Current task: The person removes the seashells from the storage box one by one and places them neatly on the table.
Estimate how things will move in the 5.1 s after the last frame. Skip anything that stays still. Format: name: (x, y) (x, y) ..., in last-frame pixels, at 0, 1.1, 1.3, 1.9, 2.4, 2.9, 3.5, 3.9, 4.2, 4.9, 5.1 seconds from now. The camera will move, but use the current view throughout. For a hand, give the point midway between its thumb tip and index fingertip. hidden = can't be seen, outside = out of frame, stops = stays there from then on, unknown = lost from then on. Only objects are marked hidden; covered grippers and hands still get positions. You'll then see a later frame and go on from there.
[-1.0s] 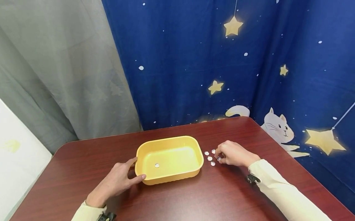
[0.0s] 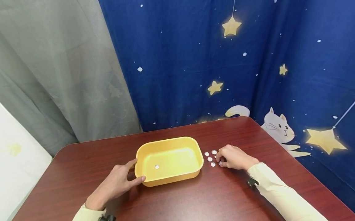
small white seashell: (157, 167) (157, 167) (157, 167) (157, 167) (157, 167) (157, 167) (157, 167) (159, 163) (160, 161) (163, 154) (166, 152)
right hand: (217, 165) (214, 154) (212, 153) (194, 146) (172, 149) (153, 157) (152, 167) (153, 168) (153, 168) (159, 156) (163, 154)

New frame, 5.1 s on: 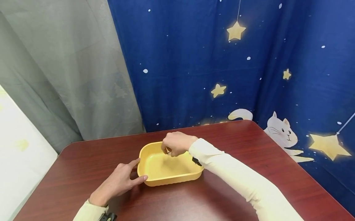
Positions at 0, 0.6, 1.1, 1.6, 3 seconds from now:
small white seashell: (169, 153) (184, 150) (198, 149) (211, 151) (232, 163)
right hand: (165, 155) (181, 151) (194, 150) (209, 153) (229, 164)

